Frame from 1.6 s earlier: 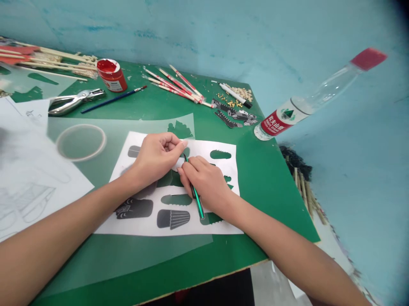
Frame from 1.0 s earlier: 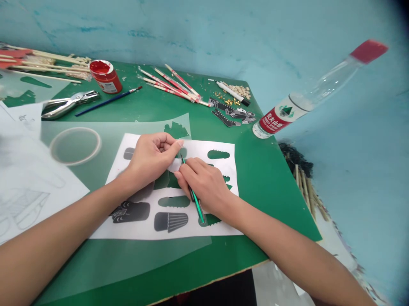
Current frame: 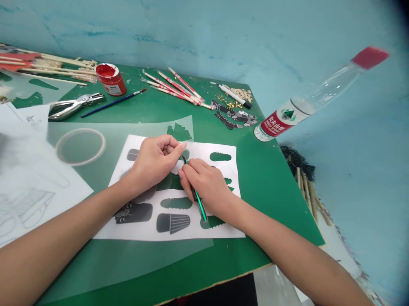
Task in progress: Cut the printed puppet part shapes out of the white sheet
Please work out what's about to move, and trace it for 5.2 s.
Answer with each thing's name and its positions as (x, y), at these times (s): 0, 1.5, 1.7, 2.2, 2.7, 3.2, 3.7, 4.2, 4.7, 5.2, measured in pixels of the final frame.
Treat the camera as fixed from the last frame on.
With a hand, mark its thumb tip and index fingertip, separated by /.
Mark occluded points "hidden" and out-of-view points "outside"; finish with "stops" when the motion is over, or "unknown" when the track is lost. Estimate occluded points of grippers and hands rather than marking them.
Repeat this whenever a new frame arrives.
translucent plastic sheet: (119, 202) (119, 202) (119, 202) (119, 202) (120, 202) (120, 202) (120, 202) (118, 199) (121, 185) (124, 185)

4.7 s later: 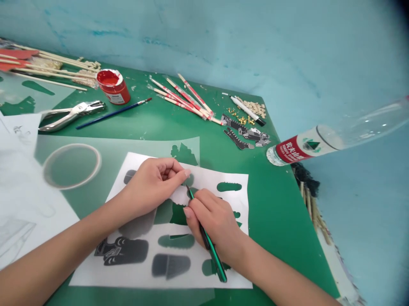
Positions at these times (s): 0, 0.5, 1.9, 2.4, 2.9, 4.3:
green craft knife: (208, 238) (204, 237) (214, 226) (215, 224) stops
right hand: (187, 207)/(192, 221) (186, 203)/(189, 217) (193, 195)/(194, 207) (190, 193)/(196, 208) (192, 195)/(198, 210) (193, 198)/(199, 212)

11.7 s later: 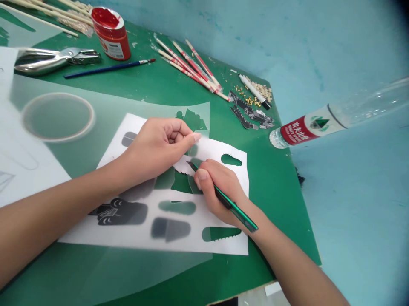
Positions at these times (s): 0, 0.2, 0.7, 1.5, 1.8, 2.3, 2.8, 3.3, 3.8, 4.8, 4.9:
green craft knife: (225, 198) (231, 196) (240, 191) stops
left hand: (203, 136)/(190, 148) (207, 135)/(195, 149) (205, 145)/(194, 156) (204, 146)/(193, 156) (204, 145)/(192, 157) (202, 145)/(190, 157) (201, 145)/(191, 157) (203, 143)/(191, 155) stops
right hand: (199, 171)/(203, 190) (204, 169)/(205, 188) (210, 168)/(209, 188) (207, 171)/(208, 187) (206, 173)/(209, 188) (205, 174)/(210, 189) (204, 174)/(212, 190) (207, 174)/(212, 189) stops

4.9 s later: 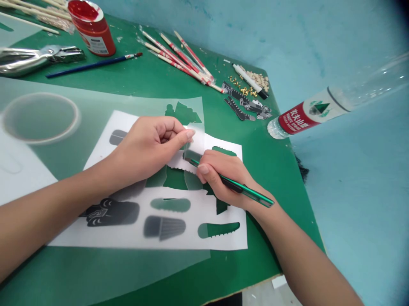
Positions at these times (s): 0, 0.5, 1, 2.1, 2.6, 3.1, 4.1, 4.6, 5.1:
green craft knife: (233, 184) (231, 183) (236, 184) (264, 206) (263, 212) (266, 225) (266, 239) (264, 237) (263, 236)
translucent plastic sheet: (98, 184) (98, 185) (98, 184) (44, 243) (88, 232) (101, 219) (111, 213) stops
white sheet with printed puppet parts: (158, 184) (158, 184) (158, 184) (177, 194) (172, 193) (168, 195) stops
left hand: (194, 134)/(181, 149) (195, 134)/(182, 149) (198, 134)/(185, 150) (195, 212)/(195, 159) (192, 207)/(194, 154) (184, 200)/(202, 156) (184, 198)/(203, 156) (185, 201)/(205, 160) (182, 198)/(207, 162)
right hand: (199, 167)/(207, 184) (198, 170)/(207, 185) (203, 163)/(207, 183) (227, 181)/(222, 213) (215, 182)/(216, 217) (219, 194)/(219, 224) (219, 204)/(214, 229) (220, 200)/(217, 230) (219, 198)/(216, 228)

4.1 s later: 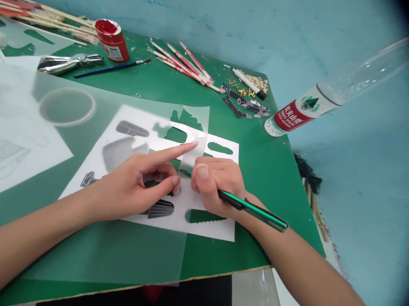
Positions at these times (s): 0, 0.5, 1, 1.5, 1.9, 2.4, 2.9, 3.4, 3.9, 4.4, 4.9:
green craft knife: (238, 202) (237, 201) (237, 201) (236, 200) (237, 205) (240, 198) (240, 186) (236, 196) (234, 200) stops
right hand: (198, 169)/(197, 199) (199, 166)/(200, 201) (199, 165)/(200, 200) (197, 166)/(196, 198) (201, 169)/(200, 199) (200, 161)/(196, 197) (200, 151)/(209, 193) (197, 161)/(194, 197) (194, 168)/(190, 197) stops

